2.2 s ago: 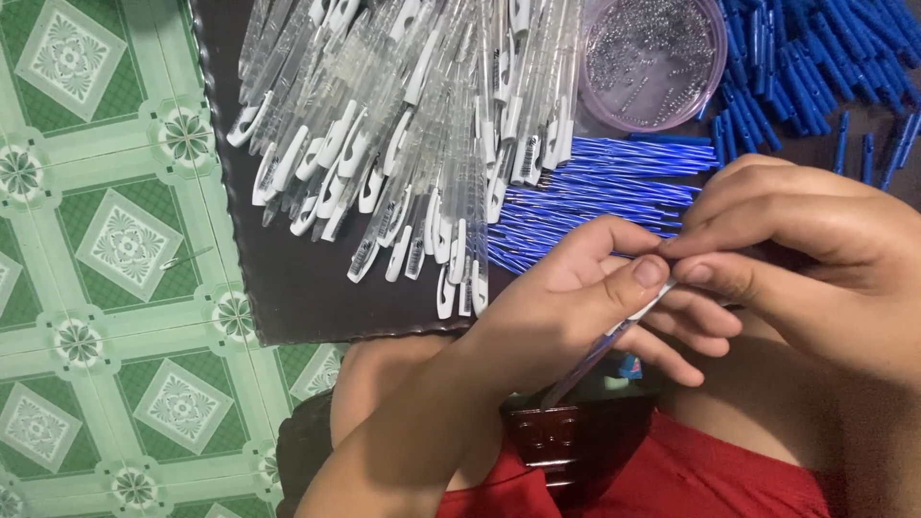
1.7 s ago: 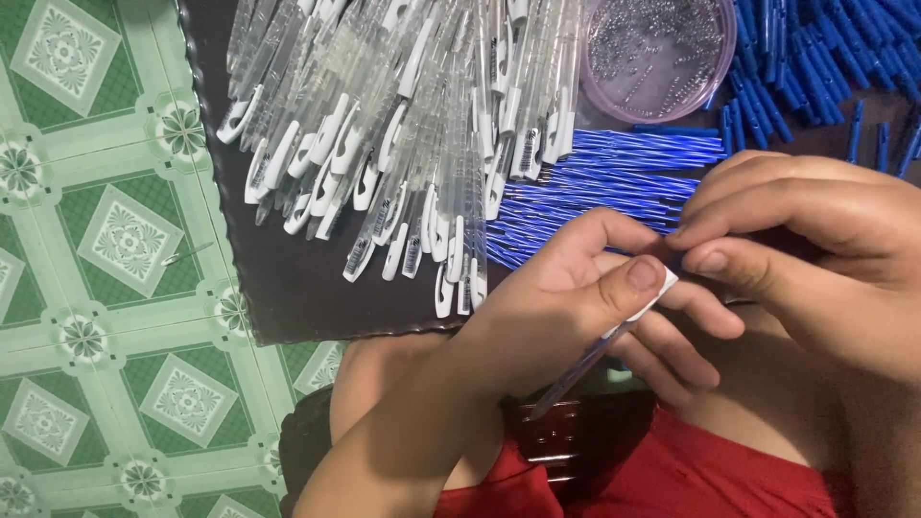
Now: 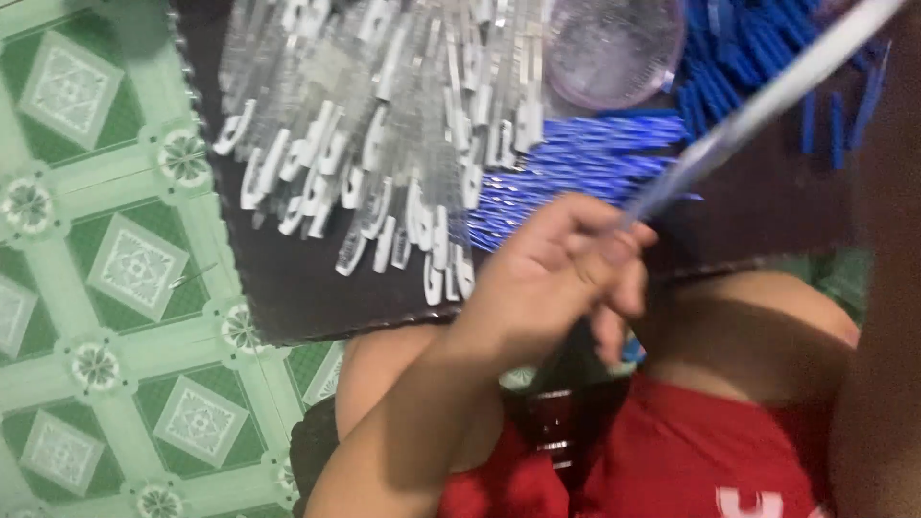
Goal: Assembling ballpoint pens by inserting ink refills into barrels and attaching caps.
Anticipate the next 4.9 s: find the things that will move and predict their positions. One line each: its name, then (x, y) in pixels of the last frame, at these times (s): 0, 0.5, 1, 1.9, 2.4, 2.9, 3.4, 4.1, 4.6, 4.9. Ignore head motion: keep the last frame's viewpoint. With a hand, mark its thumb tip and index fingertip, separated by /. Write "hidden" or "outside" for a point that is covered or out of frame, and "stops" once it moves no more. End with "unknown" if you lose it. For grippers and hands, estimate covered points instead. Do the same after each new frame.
clear pen barrel with white clip: hidden hidden hidden hidden hidden hidden (425, 187) (445, 136) (408, 135) (410, 140)
left hand: (628, 247)/(638, 239) (625, 247)/(640, 242) (631, 252)/(638, 245) (417, 175)/(413, 111) (401, 163)/(379, 121) (384, 155)/(369, 116) (396, 153)/(393, 103) (430, 130)/(387, 66) (444, 137)/(458, 105) (480, 141)/(468, 120)

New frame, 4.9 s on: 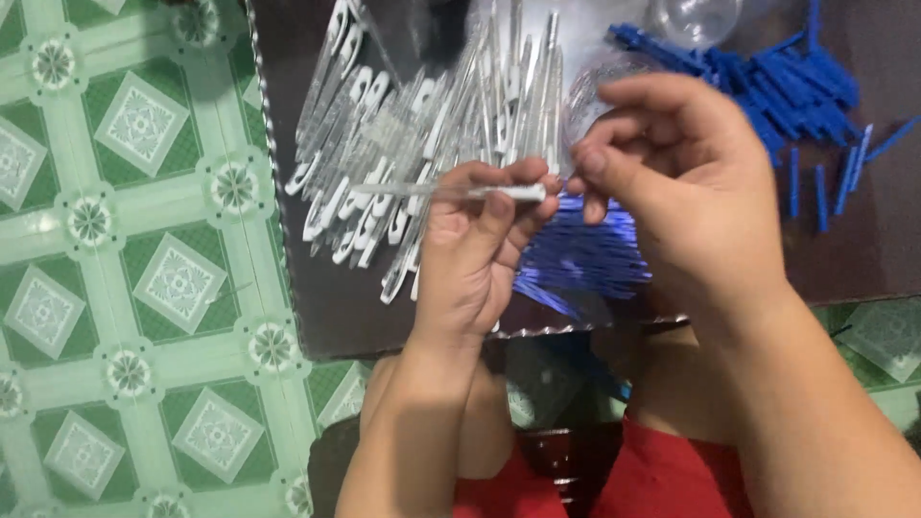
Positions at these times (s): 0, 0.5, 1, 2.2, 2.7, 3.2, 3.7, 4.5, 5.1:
clear pen barrel with white clip: (450, 191) (454, 200) (429, 201) (423, 191) (432, 195) (431, 195) (436, 198) (414, 213) (445, 214)
thin blue ink refill: hidden hidden hidden (590, 211) (655, 150) (638, 155) (642, 160) (581, 198) (502, 204)
small metal spring: (570, 170) (555, 190) (532, 185) (524, 196) (521, 198) (515, 199) (517, 202) hidden hidden
left hand: (507, 198)/(498, 180) (519, 205)/(514, 183) (491, 193)/(479, 188) (455, 185)/(458, 183) (455, 190)/(460, 184) (458, 192)/(463, 186) (460, 195)/(462, 190) (451, 210)/(462, 201) (481, 205)/(500, 187)
right hand: (581, 156)/(608, 99) (569, 177)/(586, 127) (576, 170)/(552, 137) (580, 210)/(566, 192) (673, 137)/(692, 138) (655, 144)/(672, 140) (660, 154)/(677, 148) (593, 209)/(609, 199) (783, 176)/(820, 189)

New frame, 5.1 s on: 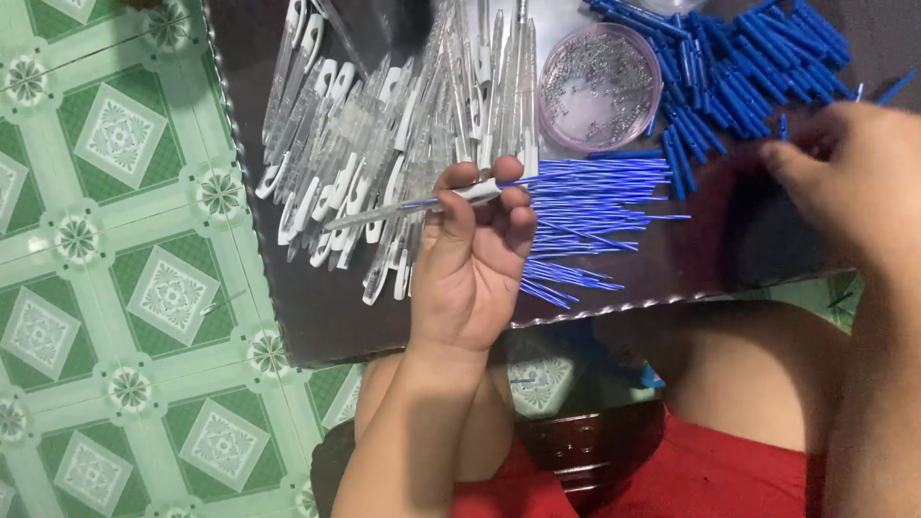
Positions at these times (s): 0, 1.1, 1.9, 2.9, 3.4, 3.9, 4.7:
clear pen barrel with white clip: (414, 207) (423, 213) (443, 205) (619, 76) hidden hidden hidden
thin blue ink refill: (472, 193) (465, 207) (461, 209) hidden hidden hidden hidden
blue plastic pen plunger tube: (783, 141) (620, 192) (548, 225) hidden hidden hidden hidden
left hand: (450, 195)/(469, 176) (470, 207)/(491, 188) (472, 215)/(502, 194) (527, 237)/(546, 180) (496, 212)/(521, 176) (488, 205)/(512, 175) (429, 204)/(453, 183)
right hand: (764, 146)/(801, 157) (646, 204)/(637, 181) (580, 245)/(546, 202) (689, 47)/(685, 73) unknown

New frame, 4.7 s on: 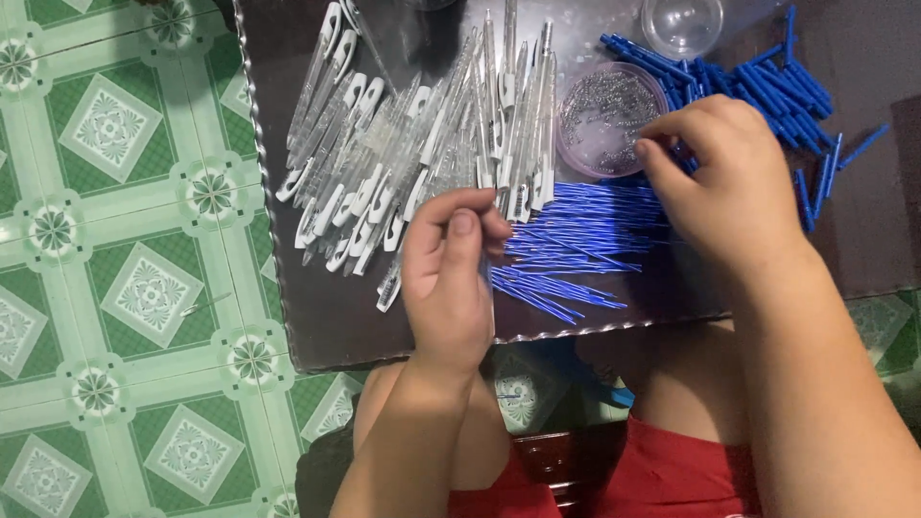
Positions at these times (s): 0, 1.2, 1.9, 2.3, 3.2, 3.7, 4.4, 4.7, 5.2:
clear pen barrel with white clip: hidden hidden (540, 207) (521, 280) (551, 328) (555, 333) (547, 315) stops
small metal spring: hidden hidden hidden hidden (619, 259) (619, 261) (587, 241) (580, 240) (588, 248)
left hand: (466, 218)/(487, 199) (517, 198)/(505, 161) (472, 218)/(451, 186) (510, 215)/(522, 189) (607, 261)/(604, 267) (608, 263)/(606, 268) (576, 241)/(583, 234) (576, 241)/(574, 238) (585, 251)/(580, 246)
right hand: (643, 143)/(644, 140) (613, 133)/(603, 126) (624, 126)/(624, 90) (624, 124)/(624, 102) (640, 261)/(621, 247) (628, 268)/(604, 232) (627, 224)/(628, 219) (657, 193)/(652, 178) (761, 136)/(703, 143)

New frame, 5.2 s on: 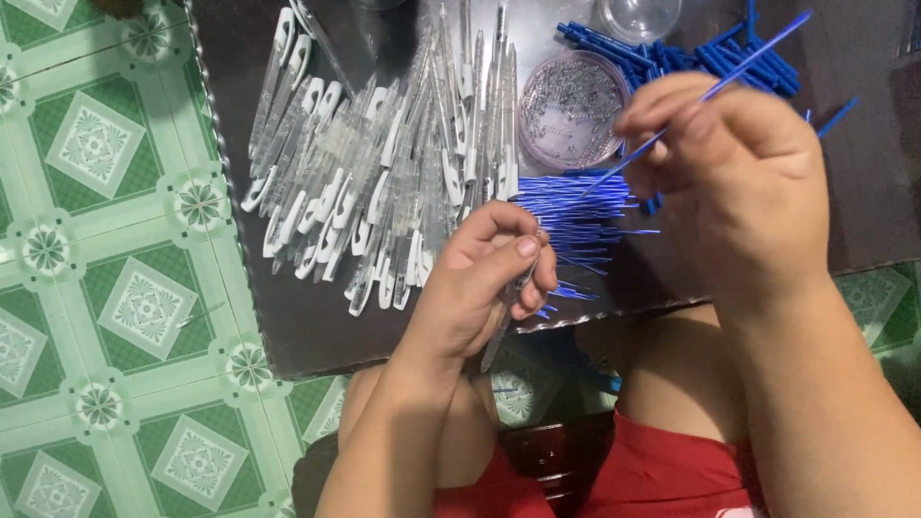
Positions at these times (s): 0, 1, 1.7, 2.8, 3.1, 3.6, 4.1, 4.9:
clear pen barrel with white clip: (507, 309) (524, 304) (530, 304) (513, 298) (507, 297) (507, 299) (517, 293) (531, 291)
thin blue ink refill: (698, 104) (653, 152) (602, 181) (641, 205) (605, 185) (617, 197) (593, 214) hidden
blue plastic pen plunger tube: hidden hidden hidden (720, 123) (831, 96) (791, 106) (715, 149) (565, 234)
small metal spring: (543, 237) (562, 247) (565, 251) (538, 242) (531, 239) (539, 244) hidden hidden
left hand: (539, 241)/(534, 237) (561, 259)/(547, 262) (564, 263)/(558, 258) (544, 252)/(546, 245) (521, 241)/(522, 234) (529, 241)/(531, 240) (538, 245)/(538, 241) (548, 256)/(546, 244)
right hand: (689, 115)/(641, 126) (646, 167)/(626, 159) (628, 230)/(606, 207) (709, 160)/(695, 107) (843, 101)/(793, 60) (800, 113)/(794, 73) (718, 155)/(706, 144) (578, 237)/(555, 206)

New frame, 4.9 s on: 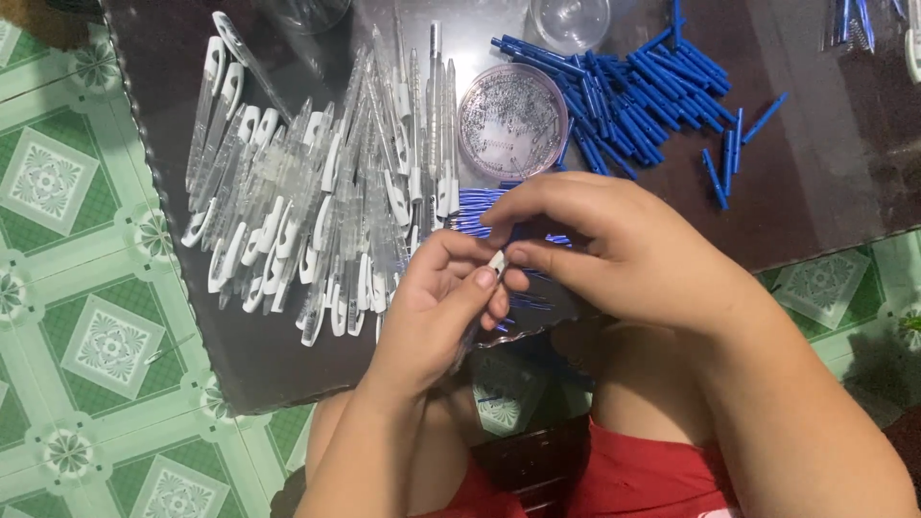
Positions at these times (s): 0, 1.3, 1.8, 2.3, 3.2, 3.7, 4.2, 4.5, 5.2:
clear pen barrel with white clip: (476, 309) (485, 304) (483, 301) (482, 306) (511, 219) hidden hidden hidden hidden
thin blue ink refill: hidden (479, 311) (477, 312) (477, 315) (502, 239) hidden hidden hidden hidden
blue plastic pen plunger tube: (505, 249) hidden (519, 233) (521, 240) hidden hidden hidden hidden hidden
left hand: (494, 271)/(492, 259) (495, 272)/(511, 257) (490, 267)/(504, 241) (493, 270)/(509, 244) (481, 262)/(497, 246) (483, 267)/(502, 261) (480, 258)/(502, 254) (450, 250)/(472, 239) (417, 263)/(393, 245)
right hand: (513, 253)/(489, 224) (504, 235)/(472, 225) (530, 230)/(513, 217) (520, 234)/(510, 232) (553, 107)/(567, 99) unknown

